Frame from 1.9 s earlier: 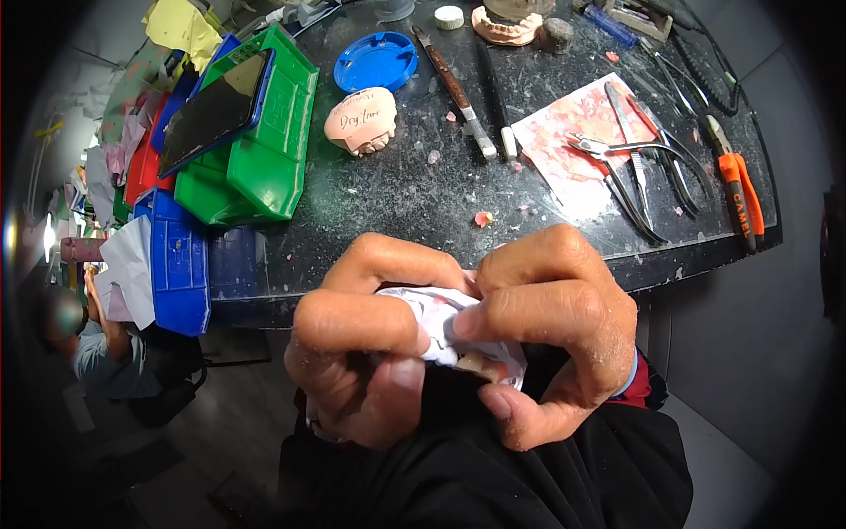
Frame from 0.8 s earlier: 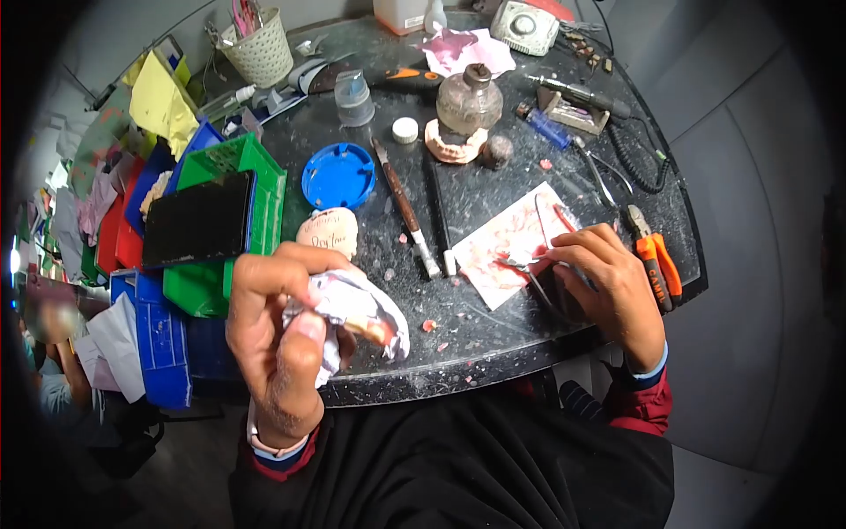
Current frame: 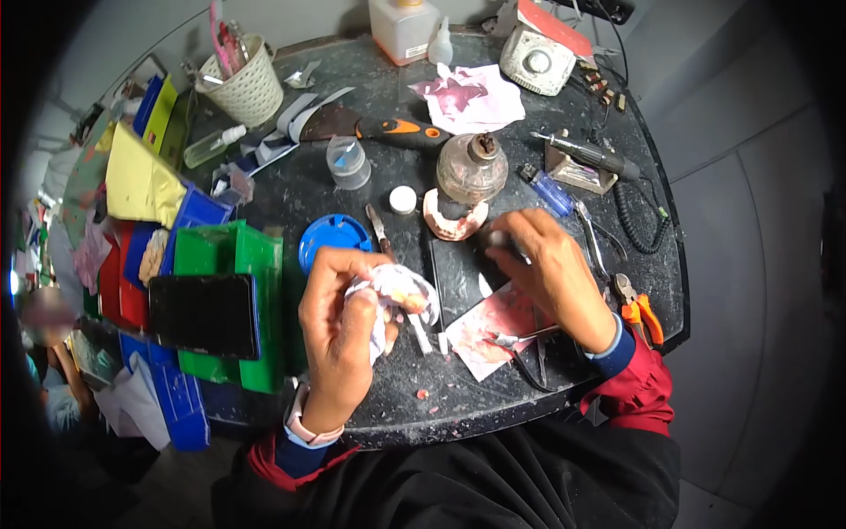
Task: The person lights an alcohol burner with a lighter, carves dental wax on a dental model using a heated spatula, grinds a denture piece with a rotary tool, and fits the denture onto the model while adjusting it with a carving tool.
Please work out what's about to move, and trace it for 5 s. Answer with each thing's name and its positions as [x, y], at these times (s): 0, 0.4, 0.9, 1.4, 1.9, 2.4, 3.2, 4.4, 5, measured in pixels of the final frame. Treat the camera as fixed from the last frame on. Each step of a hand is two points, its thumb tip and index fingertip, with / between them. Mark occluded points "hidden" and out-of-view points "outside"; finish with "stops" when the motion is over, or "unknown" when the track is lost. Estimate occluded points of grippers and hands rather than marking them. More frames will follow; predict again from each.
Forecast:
white dental model with denture piece: [393, 299] [385, 292] [376, 303] [381, 314] stops
dark round burner cap: [494, 238] [463, 294] stops
blue lighter: [547, 190] [551, 188] [578, 159] [538, 141] [525, 140] [518, 151] stops
left hand: [362, 289]/[368, 278] [362, 284]/[360, 270] [355, 310]/[350, 297] stops
right hand: [505, 256]/[508, 237] [550, 191]/[560, 169] [552, 154]/[567, 148] [539, 133]/[543, 157] [527, 145]/[534, 150] [510, 162]/[538, 150] stops

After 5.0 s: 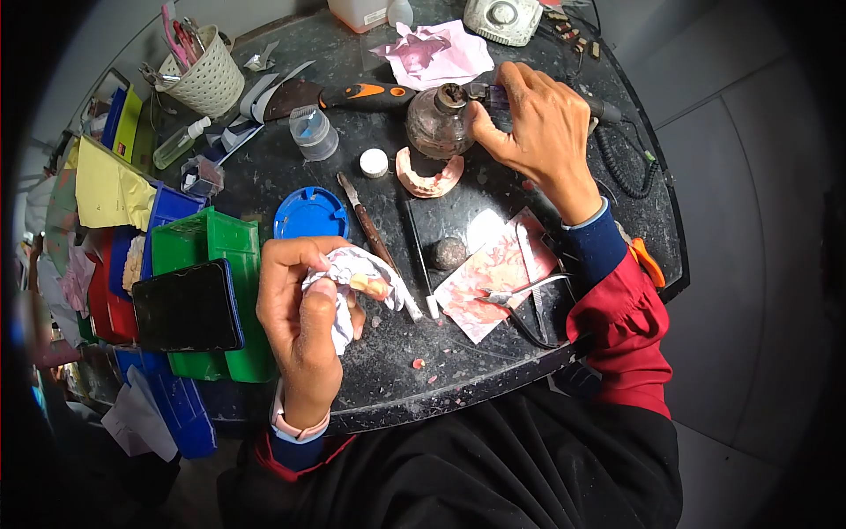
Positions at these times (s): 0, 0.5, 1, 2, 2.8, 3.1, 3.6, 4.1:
white dental model with denture piece: [356, 280] [353, 280] [360, 286] [365, 287] [365, 290] [363, 291] [328, 339] [311, 373]
blue lighter: [490, 95] hidden hidden hidden hidden [518, 138] stops
glass alcohol burner: [442, 122] [442, 122] [444, 130] [515, 152] [445, 172] stops
left hand: [323, 281]/[322, 261] [321, 282]/[319, 262] [326, 282]/[320, 262] [334, 284]/[330, 267] [332, 288]/[329, 270] [333, 287]/[331, 267] [298, 366]/[283, 327] [305, 423]/[267, 365]
right hand: [482, 105]/[515, 93] [464, 155]/[482, 97] [456, 170]/[485, 99] [528, 211]/[528, 113] [465, 223]/[461, 138] [522, 201]/[527, 149] [421, 306]/[418, 296] [396, 305]/[395, 297]

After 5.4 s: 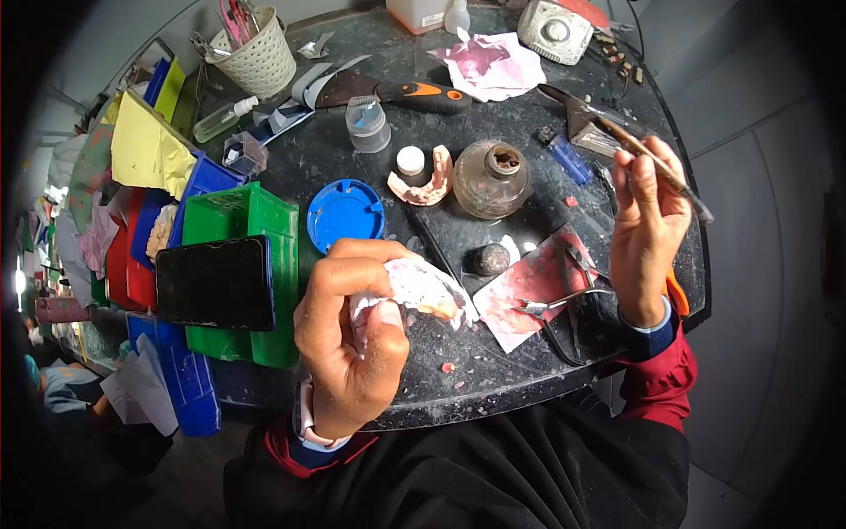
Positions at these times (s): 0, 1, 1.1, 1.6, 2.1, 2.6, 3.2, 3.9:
white dental model with denture piece: [418, 292] [413, 306] [414, 301] [413, 270] [418, 270] [420, 280] stops
wooden-handled wax knife: [632, 145] [600, 170] stops
left hand: [388, 310]/[376, 282] [432, 339]/[397, 330] [427, 332]/[393, 324] [392, 293]/[379, 264] [395, 286]/[382, 263] [399, 300]/[388, 270] [401, 306]/[384, 271] [399, 305]/[398, 272]
right hand: [649, 167]/[650, 138] [617, 172]/[615, 165] [615, 172]/[613, 165] [604, 169]/[607, 170] [599, 174]/[604, 175] [609, 170]/[603, 178] [606, 170]/[600, 166] [606, 171]/[600, 167]

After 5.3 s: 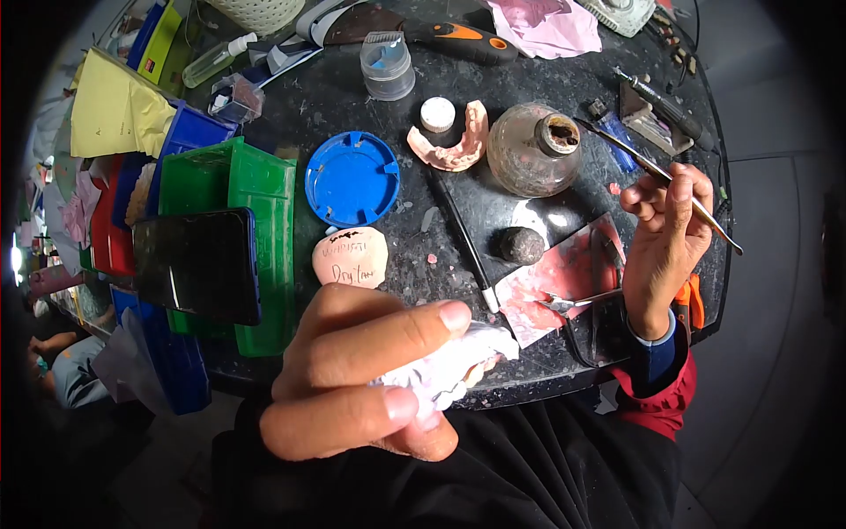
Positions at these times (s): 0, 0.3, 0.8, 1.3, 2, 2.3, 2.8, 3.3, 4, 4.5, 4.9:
white dental model with denture piece: [447, 366] [446, 370] [402, 323] [411, 311] [483, 367] [487, 371] [480, 369] [478, 367] [483, 365] [487, 368] [501, 370]
wooden-handled wax knife: [665, 179] [667, 179] [664, 177] [664, 176] [607, 267] [553, 294] [545, 307] [542, 309] [548, 304] [543, 297] [550, 291]
left hand: [454, 377]/[384, 395] [453, 380]/[379, 404] [373, 348]/[333, 289] [385, 336]/[366, 304] [481, 382]/[411, 207] [482, 388]/[433, 220] [472, 407]/[453, 235] [477, 390]/[466, 252] [485, 389]/[467, 296] [484, 386]/[491, 342] [497, 379]/[498, 357]
right hand: [681, 183]/[672, 164] [682, 183]/[672, 165] [686, 183]/[671, 163] [687, 184]/[671, 163] [567, 417]/[575, 358] [529, 410]/[530, 374] [524, 390]/[522, 377] [527, 389]/[521, 375] [524, 385]/[523, 369] [522, 369]/[520, 356] [528, 370]/[530, 358]

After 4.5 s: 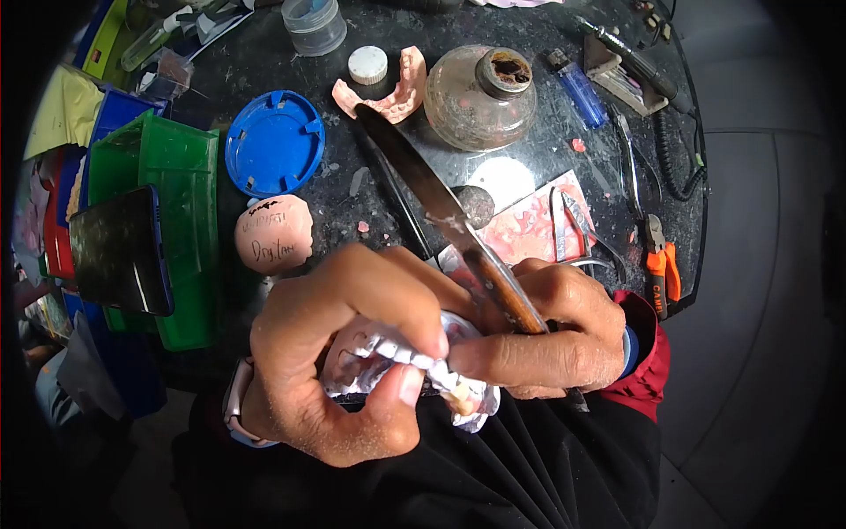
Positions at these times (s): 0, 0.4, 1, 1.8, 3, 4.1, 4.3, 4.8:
white dental model with denture piece: [412, 364] [430, 366] [421, 324] [434, 336] [450, 378] [438, 318] stops
wooden-handled wax knife: [486, 267] [496, 260] [515, 240] [503, 247] [503, 271] [519, 234] [517, 240] [631, 196]
left hand: [407, 388]/[410, 332] [424, 380]/[420, 352] [448, 363]/[428, 347] [462, 362]/[412, 323] [494, 387]/[408, 441] [429, 354]/[425, 317] [425, 353]/[424, 314] [416, 343]/[386, 293]
right hand: [466, 360]/[456, 347] [473, 362]/[469, 351] [457, 365]/[469, 331] [471, 359]/[473, 345] [482, 386]/[489, 364] [473, 377]/[498, 312] [476, 374]/[493, 316] [541, 347]/[580, 274]

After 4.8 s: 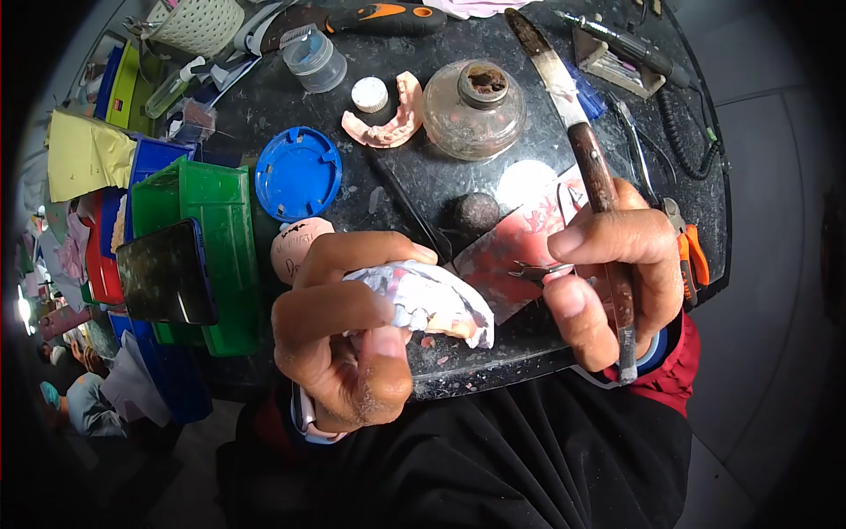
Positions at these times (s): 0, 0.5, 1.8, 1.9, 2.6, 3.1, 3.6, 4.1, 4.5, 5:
white dental model with denture piece: [420, 302] [431, 298] [378, 276] [386, 284] [413, 293] [411, 293] [418, 361] [441, 411] stops
wooden-handled wax knife: [595, 179] [512, 215] [560, 197] [511, 223] [501, 232] [505, 228] [512, 234] [534, 267] stops
left hand: [406, 327]/[373, 285] [421, 326]/[406, 290] [369, 278]/[340, 230] [397, 295]/[352, 249] [427, 313]/[376, 270] [433, 309]/[383, 277] [454, 364]/[411, 412] [454, 424]/[435, 496] [464, 418]/[444, 509] [453, 412]/[424, 496]
right hand: [525, 331]/[551, 259] [467, 332]/[488, 275] [486, 334]/[536, 250] [452, 346]/[495, 256] [456, 326]/[489, 287] [455, 338]/[491, 287] [462, 365]/[514, 321] [485, 434]/[526, 388] [485, 438]/[527, 390] [477, 429]/[522, 381]

